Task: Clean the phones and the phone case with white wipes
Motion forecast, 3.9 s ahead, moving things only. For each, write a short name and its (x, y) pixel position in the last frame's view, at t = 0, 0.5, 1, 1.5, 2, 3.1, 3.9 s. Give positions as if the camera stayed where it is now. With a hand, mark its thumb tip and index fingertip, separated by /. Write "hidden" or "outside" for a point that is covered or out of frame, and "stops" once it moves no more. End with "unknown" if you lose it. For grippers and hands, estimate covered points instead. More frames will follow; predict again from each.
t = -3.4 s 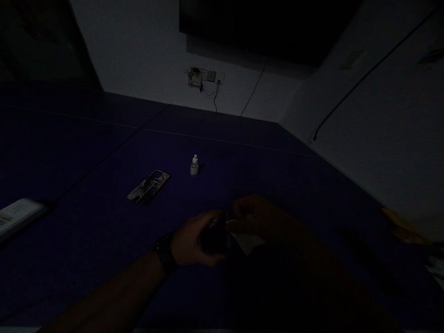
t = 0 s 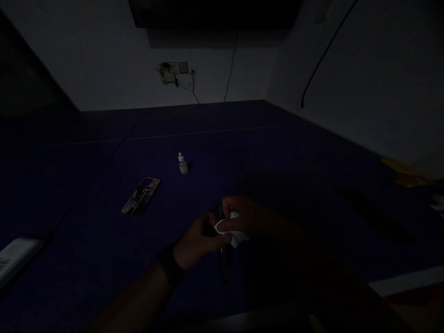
dark blue smartphone: (223, 243) (221, 242) (221, 241) (218, 239) (220, 239) (219, 235) (220, 235)
white wipe: (234, 232) (230, 217) (233, 237) (232, 247) (231, 241) (242, 277) (237, 251)
left hand: (232, 236)/(224, 224) (231, 237)/(224, 222) (215, 210)/(224, 220) (218, 213)/(217, 220) (218, 214)/(217, 221) stops
right hand: (216, 222)/(226, 215) (216, 208)/(229, 207) (217, 230)/(228, 223) (216, 240)/(225, 234) (215, 230)/(226, 226) (220, 265)/(231, 256) (217, 242)/(229, 238)

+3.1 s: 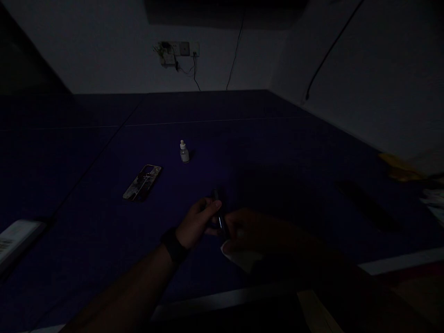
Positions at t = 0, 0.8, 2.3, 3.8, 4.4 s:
white wipe: (243, 258) (238, 235) (242, 244) (240, 241) (233, 217)
left hand: (222, 201)/(218, 210) (222, 202)/(217, 210) (223, 202)/(217, 209) (223, 203)/(218, 211) (235, 228)/(223, 210)
right hand: (222, 247)/(233, 239) (220, 226)/(231, 223) (222, 236)/(236, 231) (219, 229)/(234, 223) (221, 205)/(234, 205)

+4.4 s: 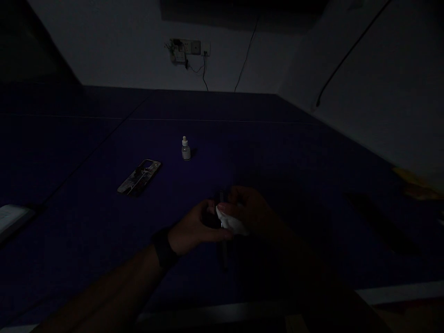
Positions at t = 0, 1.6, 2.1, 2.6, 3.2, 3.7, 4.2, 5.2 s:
dark blue smartphone: (221, 227) (222, 228) (216, 213) (216, 214) (204, 201) (203, 199) (201, 199) (202, 226)
white wipe: (232, 222) (235, 215) (230, 205) (229, 198) (243, 227) (222, 225) (231, 215) (231, 218)
left hand: (233, 234)/(222, 213) (234, 236)/(227, 212) (226, 216)/(220, 200) (224, 215)/(220, 200) (192, 183)/(211, 187) (194, 183)/(208, 193) (192, 183)/(210, 191) (218, 271)/(220, 203)
right hand: (219, 207)/(234, 209) (220, 201)/(238, 204) (217, 187)/(234, 192) (209, 183)/(226, 186) (228, 215)/(247, 210) (207, 218)/(228, 219) (212, 213)/(214, 206) (219, 230)/(211, 226)

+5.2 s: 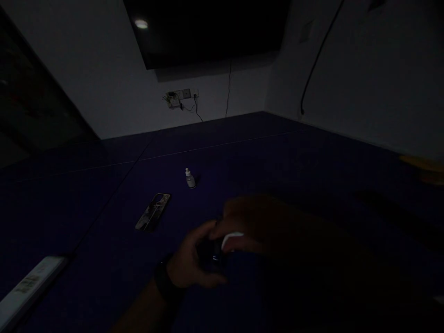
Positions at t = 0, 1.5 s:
dark blue smartphone: (212, 251) (219, 238)
white wipe: (231, 239) (242, 257)
left hand: (230, 293)/(225, 226) (236, 259)/(222, 219)
right hand: (223, 251)/(215, 248) (226, 247)/(238, 239)

